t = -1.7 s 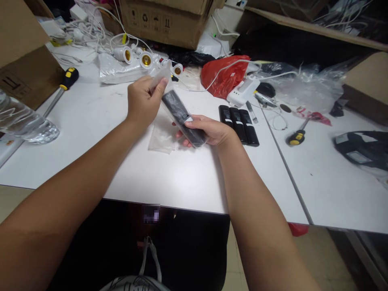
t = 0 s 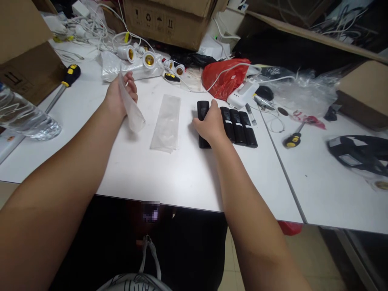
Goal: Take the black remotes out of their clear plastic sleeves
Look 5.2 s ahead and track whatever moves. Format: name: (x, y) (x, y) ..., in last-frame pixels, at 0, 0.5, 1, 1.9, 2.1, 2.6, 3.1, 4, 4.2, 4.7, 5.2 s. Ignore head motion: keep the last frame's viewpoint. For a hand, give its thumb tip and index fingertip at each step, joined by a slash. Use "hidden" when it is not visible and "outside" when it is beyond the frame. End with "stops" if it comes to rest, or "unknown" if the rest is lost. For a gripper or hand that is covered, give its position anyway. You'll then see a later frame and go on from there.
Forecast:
black remote control: (204, 124) (208, 115) (210, 116) (216, 118) stops
clear plastic sleeve: (142, 98) (141, 105) (142, 106) (142, 108) (142, 108) (150, 110) (171, 100) (173, 101) (172, 101) (171, 104) (172, 113)
right hand: (196, 121)/(208, 102) (208, 117)/(207, 106) (206, 120)/(203, 114) (186, 109)/(184, 107) (174, 112)/(171, 111) (159, 119)/(164, 112) (202, 101)/(206, 101) (205, 98)/(207, 107) (204, 101)/(207, 110) (202, 99)/(204, 109) (185, 104)/(188, 114)

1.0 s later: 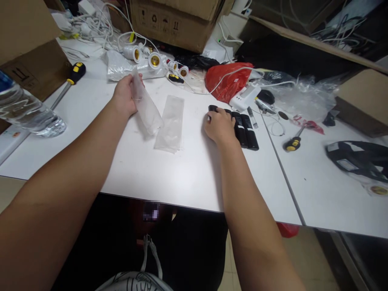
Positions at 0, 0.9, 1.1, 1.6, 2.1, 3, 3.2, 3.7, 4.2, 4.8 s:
clear plastic sleeve: (146, 106) (146, 108) (146, 108) (155, 110) (175, 101) (178, 102) (177, 102) (175, 105) (177, 114) (144, 117)
left hand: (130, 72)/(132, 73) (132, 72)/(134, 73) (132, 72)/(134, 73) (134, 76)/(143, 78) (133, 61)/(143, 78) (153, 62)/(150, 88) (152, 63)/(148, 90) (150, 72)/(144, 92) (185, 119)/(185, 92) (180, 125)/(193, 91)
right hand: (209, 122)/(206, 116) (191, 111)/(188, 108) (179, 113)/(175, 112) (164, 119)/(169, 113) (207, 103)/(210, 103) (210, 101)/(211, 109) (208, 103)/(211, 112) (206, 101)/(209, 111) (190, 106)/(192, 115) (192, 112)/(193, 111)

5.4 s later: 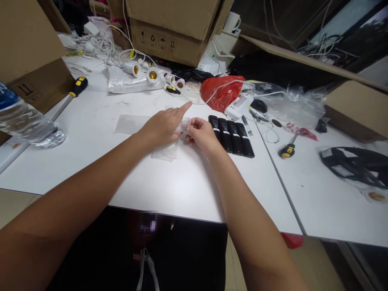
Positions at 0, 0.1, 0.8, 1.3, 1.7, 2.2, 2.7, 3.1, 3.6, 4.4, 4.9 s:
black remote control: (215, 130) (215, 130) (213, 125) (212, 124) (208, 126) (212, 105) (197, 116) (191, 121) (188, 126) (187, 119) (186, 116)
clear plastic sleeve: (142, 124) (143, 125) (139, 122) (139, 122) (138, 121) (131, 120) (129, 119) (135, 116) (139, 118) (152, 105) (154, 96)
left hand: (177, 133)/(194, 104) (179, 134)/(195, 105) (173, 123)/(180, 113) (173, 123)/(181, 113) (172, 122)/(179, 111) (168, 117)/(173, 107) (168, 117)/(171, 106) (170, 120)/(175, 114) (176, 125)/(181, 121) (174, 116)/(183, 109) (175, 111)/(183, 109)
right hand: (184, 127)/(189, 127) (186, 128)/(189, 127) (206, 129)/(211, 122) (212, 136)/(214, 116) (210, 137)/(210, 128) (222, 105)/(230, 109) (210, 113)/(217, 116) (202, 116)/(208, 118) (200, 126)/(197, 122) (196, 123)/(195, 117) (189, 121)/(189, 113)

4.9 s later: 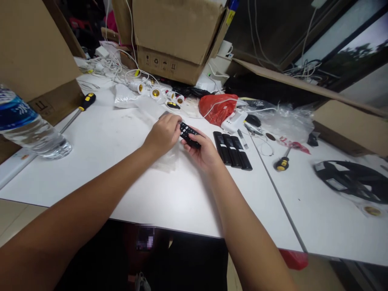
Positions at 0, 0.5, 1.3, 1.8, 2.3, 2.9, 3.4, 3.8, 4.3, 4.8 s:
black remote control: (186, 132) (185, 124) (186, 128) (183, 127) (182, 129) (182, 129) (177, 119) (169, 122) (162, 121) (156, 119)
clear plastic sleeve: (156, 112) (162, 102) (186, 128) (183, 127) (182, 129) (182, 128) (177, 119) (172, 124) (167, 125) (163, 125)
left hand: (176, 126)/(182, 125) (173, 112)/(167, 127) (170, 114)/(169, 116) (169, 119)/(170, 119) (168, 120)/(169, 121) (171, 118)/(172, 120) (162, 112)/(163, 114) (157, 111)/(167, 113) (148, 108)/(164, 110) (151, 109)/(157, 107)
right hand: (189, 135)/(188, 128) (196, 134)/(196, 128) (209, 124)/(200, 130) (205, 129)/(198, 135) (203, 131)/(198, 137) (205, 130)/(202, 135) (197, 129)/(200, 128) (184, 131)/(190, 133) (177, 137)/(187, 131) (175, 145)/(181, 134)

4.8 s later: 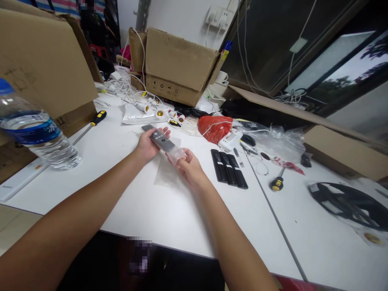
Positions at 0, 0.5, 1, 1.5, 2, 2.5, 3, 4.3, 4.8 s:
black remote control: (159, 139) (163, 140) (162, 141) (130, 127) (129, 131) (111, 141) stops
clear plastic sleeve: (165, 145) (165, 148) (164, 150) (129, 128) (113, 142) (105, 148) stops
black remote control: (219, 166) (219, 166) (219, 166) (219, 166) (219, 166) (219, 166) (215, 157) (211, 155) (210, 156)
left hand: (154, 129)/(160, 127) (168, 131)/(172, 125) (160, 126)/(167, 125) (136, 137)/(133, 129) (135, 139)/(135, 132) (142, 140)/(145, 135) (169, 147)/(172, 148) (175, 155)/(167, 158) (157, 181)/(164, 178)
right hand: (175, 163)/(180, 153) (168, 164)/(173, 170) (167, 163)/(169, 167) (178, 156)/(176, 159) (179, 157)/(178, 159) (184, 157)/(182, 158) (210, 162)/(213, 158) stops

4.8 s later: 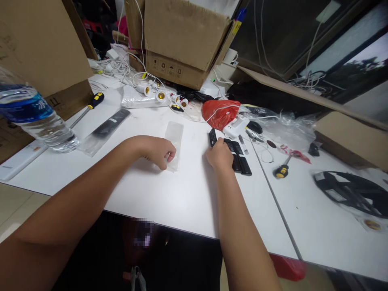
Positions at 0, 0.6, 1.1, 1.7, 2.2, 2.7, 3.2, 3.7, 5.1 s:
black remote control: (214, 141) (205, 149) (198, 160) (197, 157) (197, 156) (197, 153) (192, 151) (189, 149) (184, 136)
clear plastic sleeve: (172, 145) (173, 132) (173, 126) (171, 123) (173, 123) (179, 124) (179, 127) (175, 126) (168, 123)
left hand: (159, 164)/(166, 162) (174, 139)/(176, 140) (176, 137)/(181, 137) (179, 138)/(183, 138) (177, 139)/(182, 138) (183, 137)/(183, 136) (179, 114)/(181, 123) (181, 125)/(176, 114) (170, 113)/(168, 115)
right hand: (214, 149)/(217, 144) (202, 142)/(196, 145) (188, 152)/(186, 146) (188, 148)/(188, 142) (187, 147)/(191, 145) (187, 142)/(199, 144) (185, 145)/(196, 145) (190, 152)/(189, 141) (192, 146)/(190, 135)

